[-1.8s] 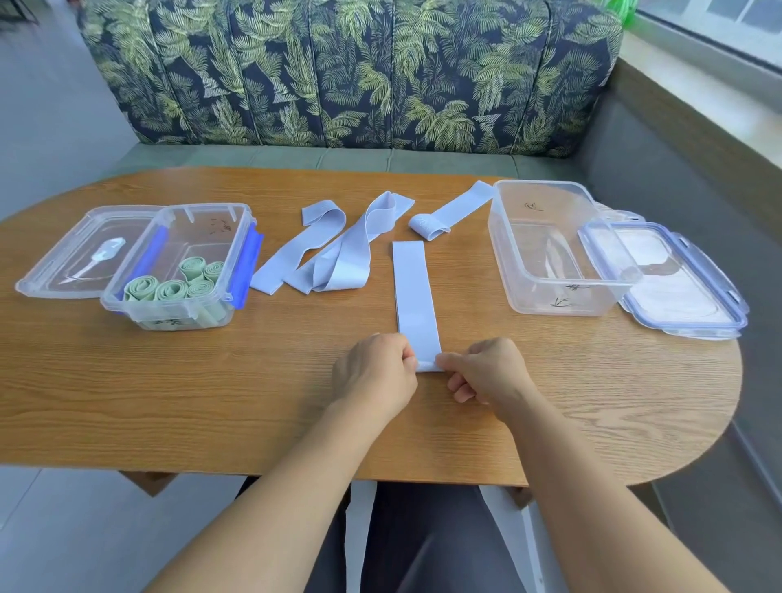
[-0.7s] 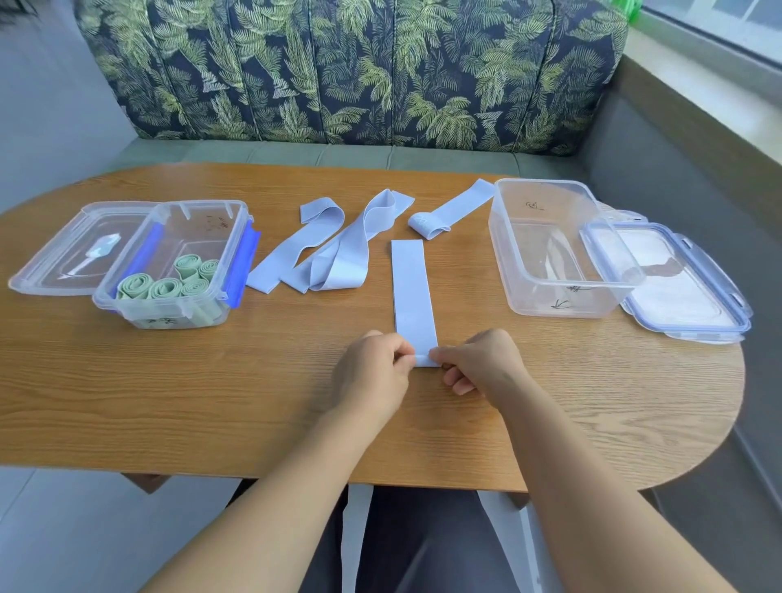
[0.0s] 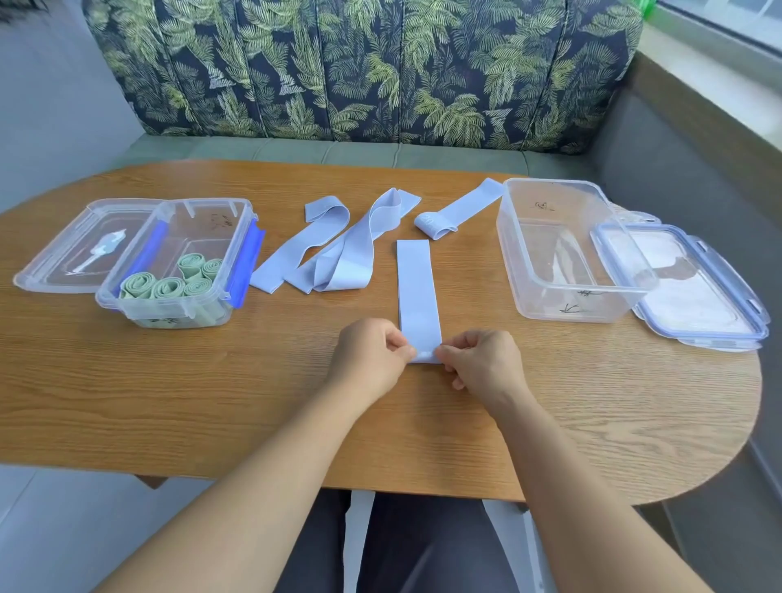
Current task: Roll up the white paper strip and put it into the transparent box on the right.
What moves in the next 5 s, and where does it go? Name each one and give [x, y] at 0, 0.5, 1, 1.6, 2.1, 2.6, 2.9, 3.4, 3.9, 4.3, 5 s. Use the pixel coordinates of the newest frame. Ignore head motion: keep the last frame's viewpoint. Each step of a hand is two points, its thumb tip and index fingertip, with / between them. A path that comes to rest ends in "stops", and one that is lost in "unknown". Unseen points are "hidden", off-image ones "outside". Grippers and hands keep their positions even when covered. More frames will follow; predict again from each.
white paper strip: [418, 302] [418, 299] [419, 298] [425, 331] [420, 330] [420, 326] [420, 323] [421, 320] [420, 316] stops
left hand: [410, 347]/[405, 348] [415, 341]/[402, 351] [418, 334]/[398, 341] [409, 379]/[399, 377] [410, 367]/[401, 368] [417, 362]/[414, 357] [417, 351]/[410, 353] [411, 351]/[403, 362] [411, 347]/[394, 360] [414, 343]/[401, 356] [409, 335]/[401, 347]
right hand: [438, 351]/[441, 356] [441, 345]/[447, 356] [436, 341]/[441, 357] [449, 385]/[449, 400] [446, 382]/[450, 395] [451, 375]/[454, 378] [442, 370]/[450, 382] [440, 357]/[449, 373] [447, 355]/[447, 361] [446, 358]/[445, 374] [441, 346]/[447, 360]

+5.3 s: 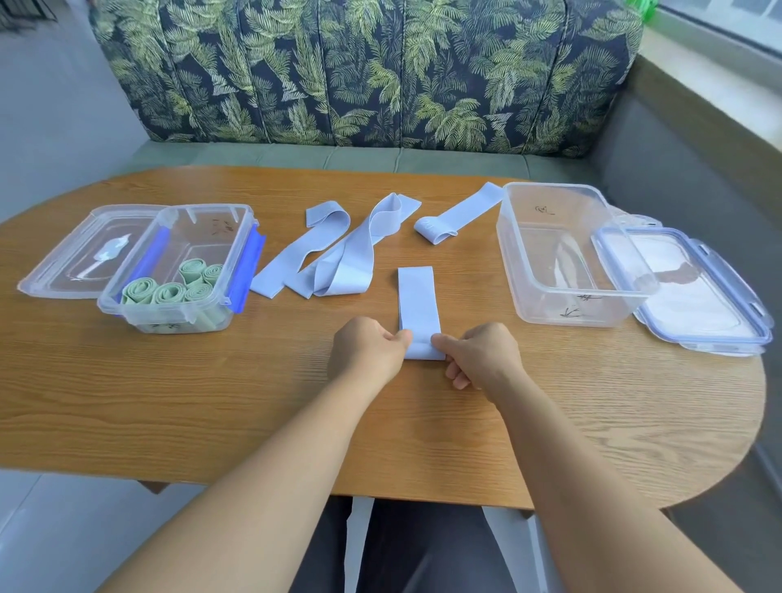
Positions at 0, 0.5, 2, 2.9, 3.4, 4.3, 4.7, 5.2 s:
white paper strip: [419, 314] [420, 313] [423, 310] [423, 306] [422, 303] [428, 338] [426, 371] [426, 365]
left hand: [407, 326]/[398, 345] [408, 338]/[403, 347] [413, 323]/[417, 330] [411, 316]/[405, 324] [404, 331]/[398, 320] [411, 354]/[404, 350] [415, 387]/[405, 387] [413, 374]/[408, 365]
right hand: [437, 339]/[446, 359] [443, 347]/[444, 357] [435, 333]/[436, 343] [441, 331]/[440, 339] [431, 318]/[446, 335] [439, 354]/[444, 371] [441, 385]/[448, 403] [453, 365]/[454, 393]

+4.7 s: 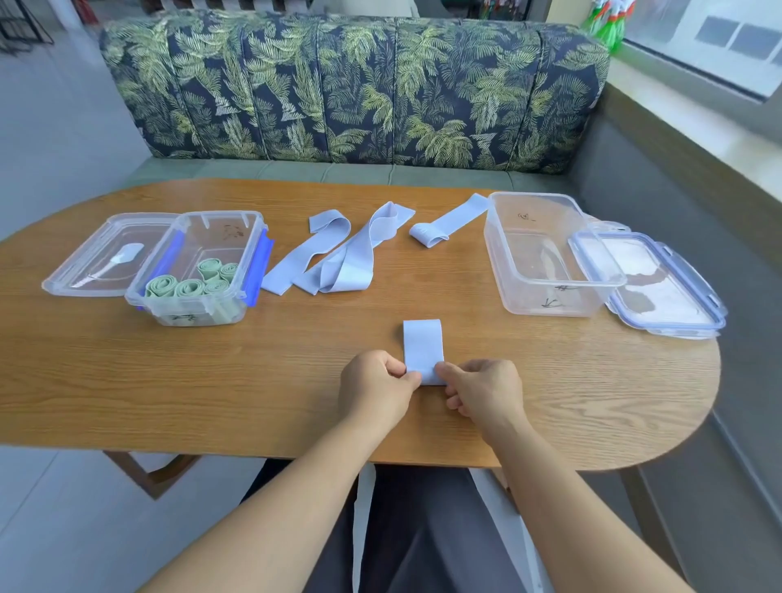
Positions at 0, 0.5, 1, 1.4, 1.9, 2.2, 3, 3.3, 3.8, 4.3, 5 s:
white paper strip: [424, 353] [425, 349] [424, 346] [423, 341] [424, 336] [422, 333] [423, 326] [422, 324] [425, 322] [452, 331] [527, 275]
left hand: [415, 368]/[406, 368] [413, 356]/[408, 350] [412, 352]/[397, 340] [411, 349]/[405, 343] [412, 332]/[402, 347] [410, 327]/[398, 336] [408, 313]/[397, 318] [420, 315]/[410, 307] [424, 317]/[424, 316] [449, 324]/[457, 313] [519, 269]/[535, 261]
right hand: [438, 366]/[445, 382] [449, 349]/[449, 373] [437, 358]/[447, 366] [434, 349]/[446, 358] [441, 345]/[443, 351] [437, 331]/[440, 346] [438, 322]/[442, 326] [434, 311]/[442, 319] [434, 313]/[440, 318] [463, 317]/[457, 315] [549, 271]/[536, 254]

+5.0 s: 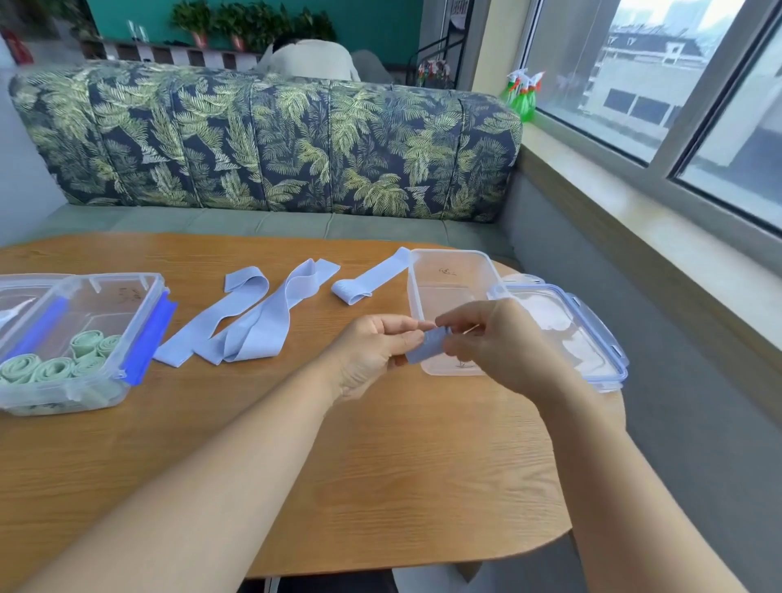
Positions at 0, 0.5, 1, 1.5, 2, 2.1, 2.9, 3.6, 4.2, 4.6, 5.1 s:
white paper strip: [428, 345] [446, 340] [436, 357] stops
left hand: [422, 337]/[436, 330] [421, 323]/[413, 325] [432, 333]/[422, 326] [430, 334]/[421, 327] [430, 333]/[422, 326] [430, 333]/[422, 326] [428, 333]/[422, 330] [420, 321]/[419, 329] [426, 329]/[420, 330] [435, 327]/[423, 329] [426, 336]/[421, 328]
right hand: [448, 341]/[435, 324] [449, 326]/[455, 328] [435, 340]/[450, 335] [436, 343]/[450, 342] [432, 343]/[450, 347] [434, 345]/[453, 347] [433, 341]/[446, 349] stops

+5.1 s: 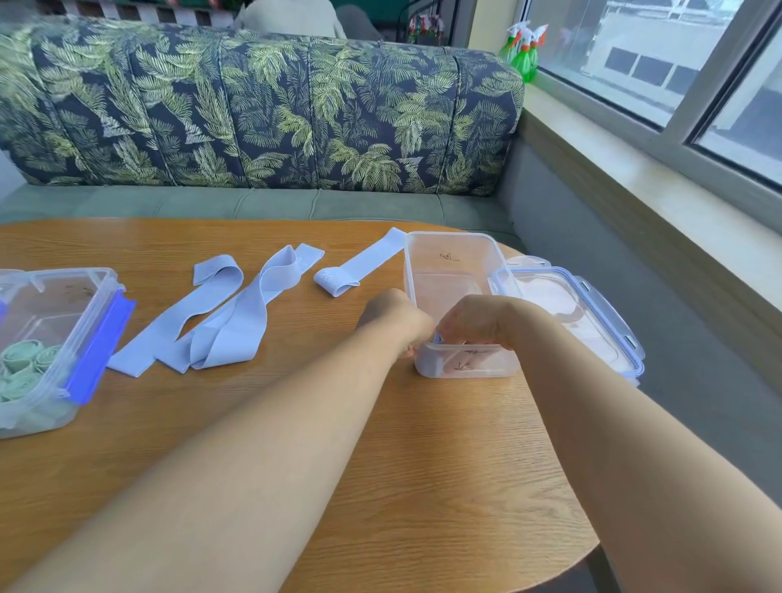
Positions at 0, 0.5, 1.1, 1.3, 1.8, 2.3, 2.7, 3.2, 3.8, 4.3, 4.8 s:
white paper strip: [247, 314] [247, 314] [247, 314] [247, 314] [247, 314] [240, 308] [245, 309] [291, 322] [276, 375] [232, 347] [222, 314]
left hand: [422, 333]/[415, 324] [431, 329]/[415, 325] [395, 277]/[386, 306] [368, 291]/[363, 299] [260, 354]/[280, 322] [227, 374]/[191, 312] [233, 374]/[198, 321] [246, 349]/[242, 310] [259, 427]/[256, 415] [201, 352]/[195, 352] [234, 272]/[239, 283]
right hand: [434, 341]/[443, 344] [442, 343]/[441, 351] [431, 301]/[441, 311] [438, 263]/[437, 276] [337, 287]/[331, 297] [251, 332]/[263, 340] [269, 318]/[271, 323] [324, 330]/[319, 331] [335, 357]/[346, 337] [312, 343]/[327, 338] [288, 286]/[259, 333]

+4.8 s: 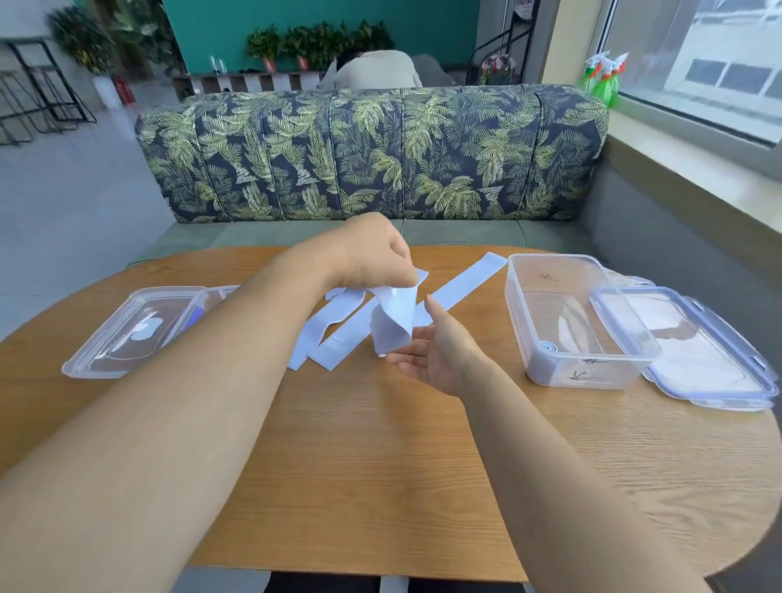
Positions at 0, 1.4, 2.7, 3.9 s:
white paper strip: [395, 314] [437, 393] stops
left hand: [412, 281]/[409, 291] [405, 400]/[405, 401] [444, 473]/[446, 474] [443, 449]/[456, 456]
right hand: [423, 297]/[396, 336] [468, 386]/[468, 370] [462, 473]/[456, 472] [465, 470]/[480, 470]

